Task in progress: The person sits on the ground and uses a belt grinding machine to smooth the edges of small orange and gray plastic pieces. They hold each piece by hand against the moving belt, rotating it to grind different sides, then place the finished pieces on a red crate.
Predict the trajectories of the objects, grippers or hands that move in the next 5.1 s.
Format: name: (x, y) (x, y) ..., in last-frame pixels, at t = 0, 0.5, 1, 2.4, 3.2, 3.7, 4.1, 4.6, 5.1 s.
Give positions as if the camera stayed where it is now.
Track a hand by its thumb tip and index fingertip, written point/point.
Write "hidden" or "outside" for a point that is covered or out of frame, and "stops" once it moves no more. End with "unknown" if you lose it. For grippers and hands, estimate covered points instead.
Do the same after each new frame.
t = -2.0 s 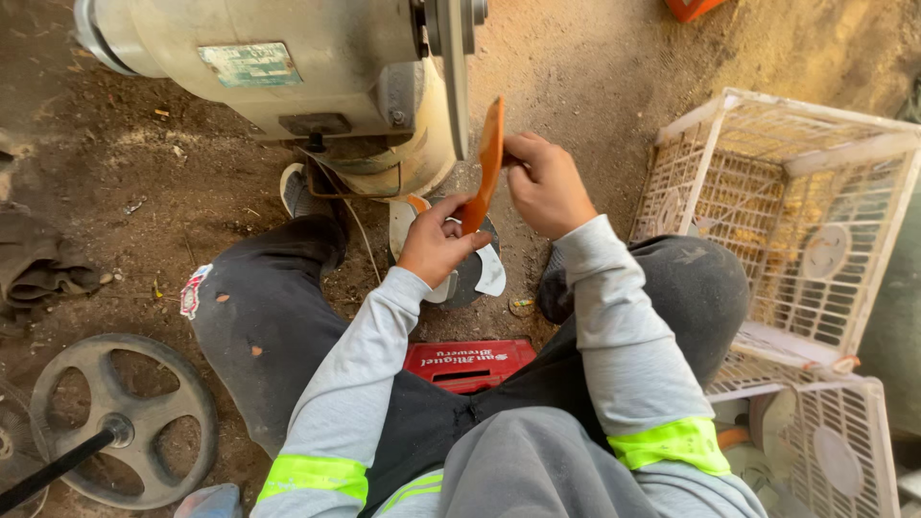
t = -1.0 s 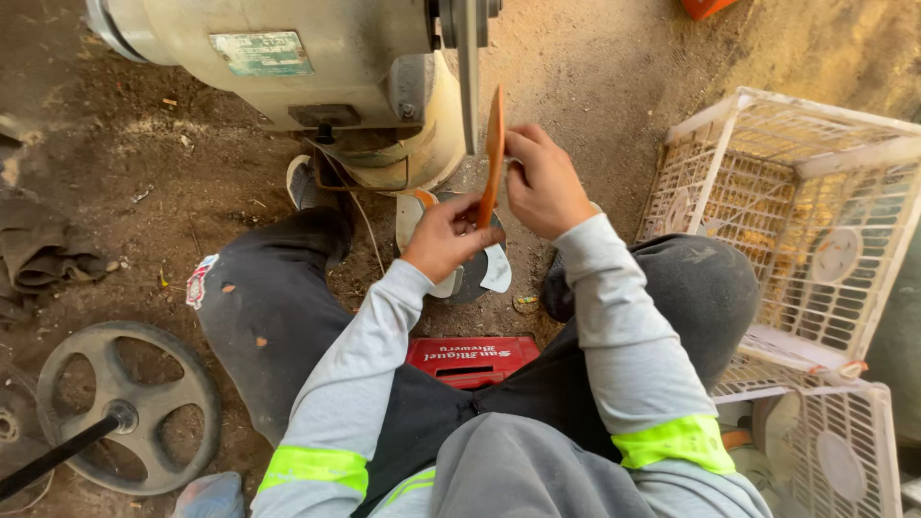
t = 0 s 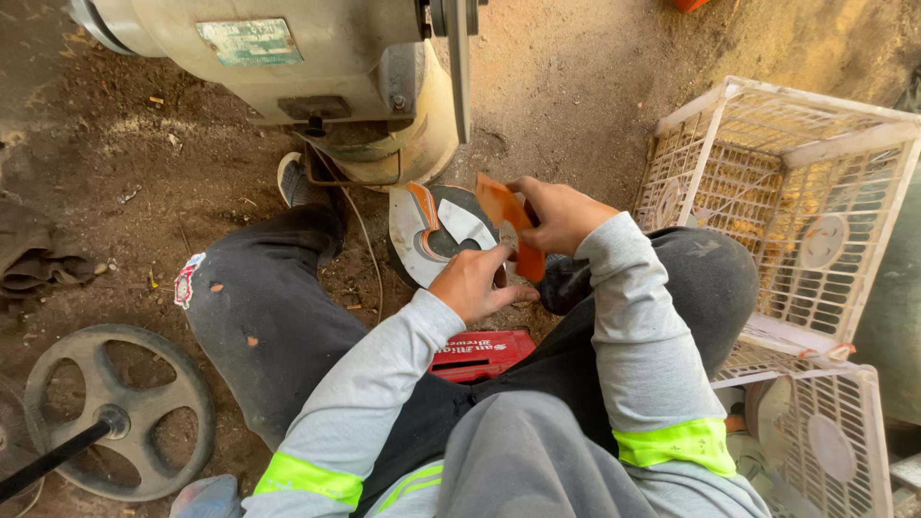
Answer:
orange curved plastic piece: (511, 223) (503, 170) (476, 140) (484, 147) (487, 159) (486, 167) (476, 166) (490, 174) (477, 151)
left hand: (531, 299)/(508, 263) (500, 239)/(479, 192) (476, 184)/(484, 171) (483, 181)/(493, 175) (492, 222)/(480, 186) (491, 231)/(479, 193) (478, 199)/(480, 170) (468, 233)/(450, 181) (476, 201)/(482, 178)
right hand: (518, 234)/(509, 184) (547, 115)/(523, 128) (508, 135)/(479, 96) (510, 126)/(487, 101) (523, 150)/(501, 146) (520, 161)/(498, 159) (505, 135)/(476, 106) (552, 140)/(525, 135) (504, 130)/(476, 100)

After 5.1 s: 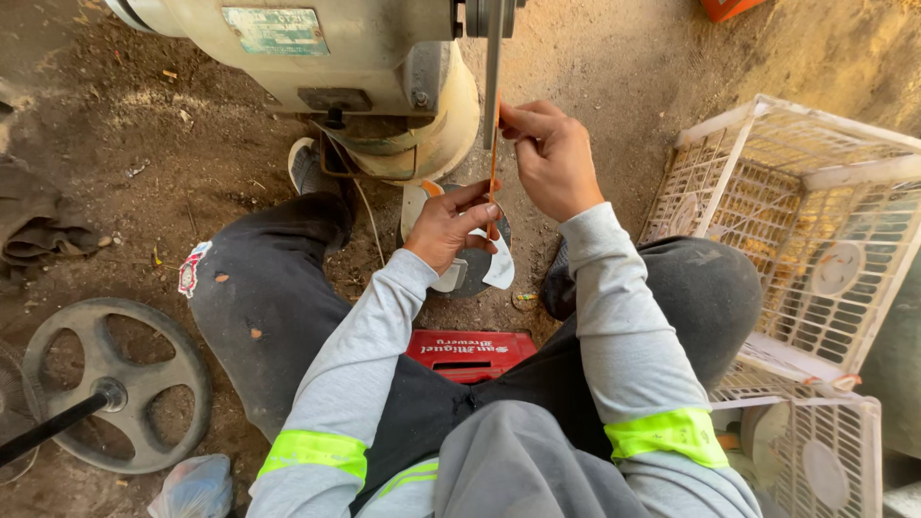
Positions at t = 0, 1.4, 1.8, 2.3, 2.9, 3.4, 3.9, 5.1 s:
orange curved plastic piece: (495, 161) (512, 122) (520, 127) (515, 132) (519, 138) (542, 168) (519, 133) (517, 245)
light gray curved plastic piece: (413, 211) (413, 211) (413, 211) (413, 211) (413, 211) (413, 211) (413, 211) (430, 256)
left hand: (491, 211)/(497, 187) (511, 206)/(509, 182) (509, 215)/(506, 187) (513, 207)/(509, 184) (504, 220)/(506, 200) (517, 237)/(505, 199) (507, 206)/(513, 194) (440, 210)/(398, 175)
right hand: (524, 142)/(499, 110) (525, 143)/(505, 106) (535, 146)/(509, 109) (529, 140)/(511, 110) (526, 158)/(506, 119) (551, 165)/(536, 151) (524, 158)/(508, 113) (513, 211)/(513, 185)

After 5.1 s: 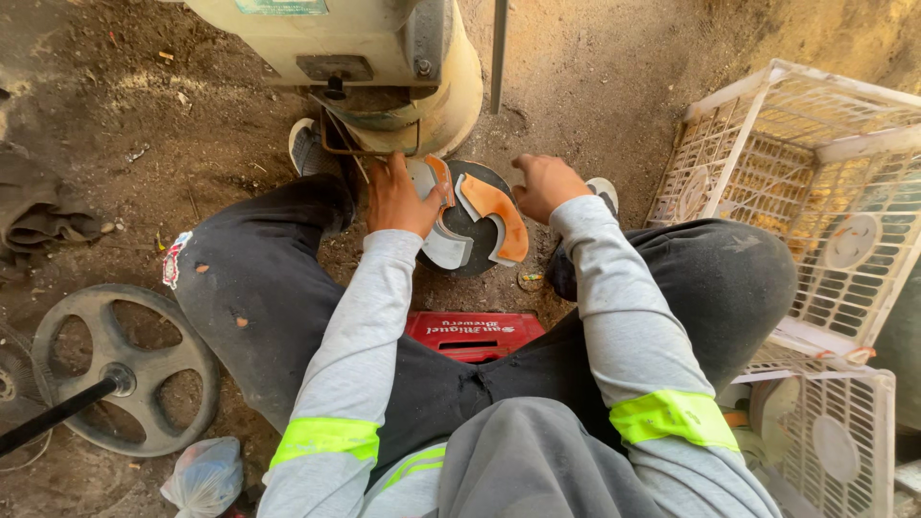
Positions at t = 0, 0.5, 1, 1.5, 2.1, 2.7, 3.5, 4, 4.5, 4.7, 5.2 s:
light gray curved plastic piece: (433, 237) (432, 219) (508, 183) (500, 107) (521, 152) (503, 106) (538, 162) (505, 100) (500, 159) (515, 147) (499, 107)
left hand: (442, 189)/(398, 153) (425, 173)/(403, 157) (474, 228)/(467, 172) (513, 170)/(513, 160) (508, 226)/(494, 194) (513, 170)/(515, 174) (537, 247)/(501, 159) (518, 160)/(518, 134) (516, 239)/(489, 187) (525, 229)/(506, 179) (510, 184)/(510, 156)
right hand: (518, 189)/(518, 161) (468, 235)/(463, 195) (552, 123)/(556, 115) (531, 92)/(505, 46) (567, 123)/(536, 99) (529, 113)/(507, 57) (569, 149)/(572, 127) (539, 92)/(511, 39) (545, 141)/(515, 130) (553, 126)/(526, 104) (526, 102)/(502, 61)

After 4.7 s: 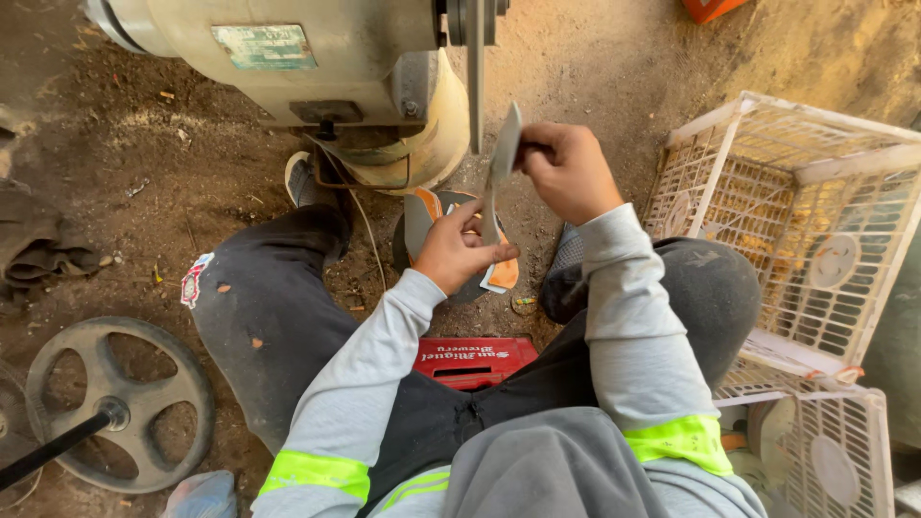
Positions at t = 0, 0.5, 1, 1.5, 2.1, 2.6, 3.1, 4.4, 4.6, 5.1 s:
light gray curved plastic piece: (498, 173) (480, 136) (481, 143) (487, 185) (523, 221) (505, 237) (447, 219) (510, 235) stops
dark gray curved plastic piece: (416, 226) (416, 226) (416, 226) (416, 226) (416, 226) (422, 251) (409, 246) (495, 144) (484, 118) (498, 178)
left hand: (511, 250)/(492, 202) (495, 207)/(495, 181) (504, 213)/(500, 183) (495, 255)/(460, 197) (521, 297)/(533, 261) (430, 234)/(409, 200) (407, 216)/(386, 185) (498, 211)/(494, 186) (495, 177)/(497, 165) (492, 233)/(477, 199)
right hand: (534, 152)/(508, 132) (508, 130)/(483, 92) (512, 136)/(486, 99) (546, 167)/(515, 151) (536, 216)/(518, 200) (506, 219)/(503, 208) (450, 239)/(462, 219) (517, 169)/(500, 119) (514, 137)/(492, 74) (532, 172)/(500, 151)

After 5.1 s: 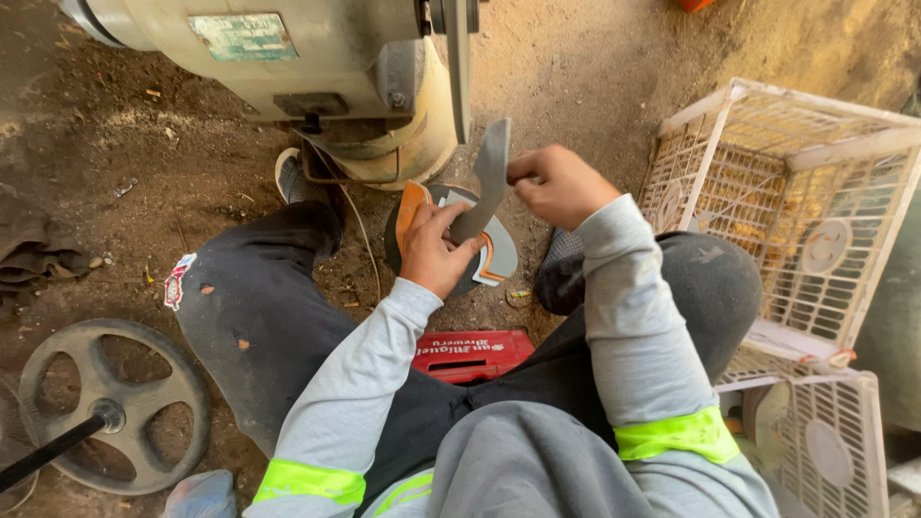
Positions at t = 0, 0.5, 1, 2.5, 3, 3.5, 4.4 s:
dark gray curved plastic piece: (491, 184) (472, 115) (490, 186) (482, 144) (496, 146) (482, 178) (496, 161)
left hand: (486, 240)/(470, 206) (484, 174)/(488, 164) (484, 246)/(469, 210) (484, 208)/(487, 207) (494, 220)/(488, 190) (487, 249)/(483, 223) (501, 241)/(494, 227)
right hand: (524, 178)/(491, 157) (498, 119)/(475, 69) (525, 170)/(489, 156) (498, 166)/(480, 108) (512, 158)/(494, 131) (499, 195)/(475, 166) (516, 189)/(488, 142)

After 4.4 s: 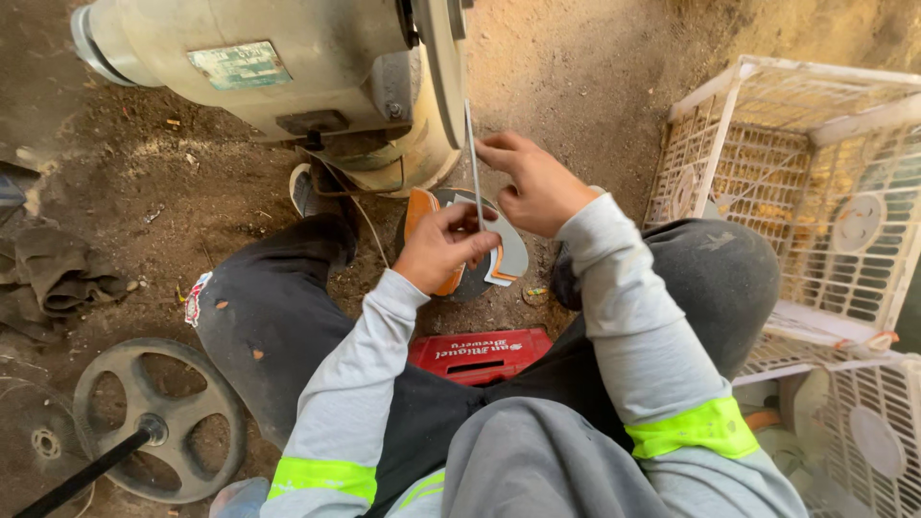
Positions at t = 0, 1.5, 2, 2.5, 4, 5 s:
dark gray curved plastic piece: (473, 167) (464, 179) (461, 160) (460, 143) (458, 142) (489, 186)
left hand: (495, 242)/(489, 228) (484, 236)/(469, 210) (477, 206)/(489, 198) (478, 202)/(481, 186) (472, 199)/(484, 193) (462, 230)/(451, 185)
right hand: (506, 189)/(475, 143) (515, 165)/(476, 153) (486, 147)/(455, 110) (490, 134)/(455, 94) (483, 151)/(452, 103) (520, 158)/(496, 158)

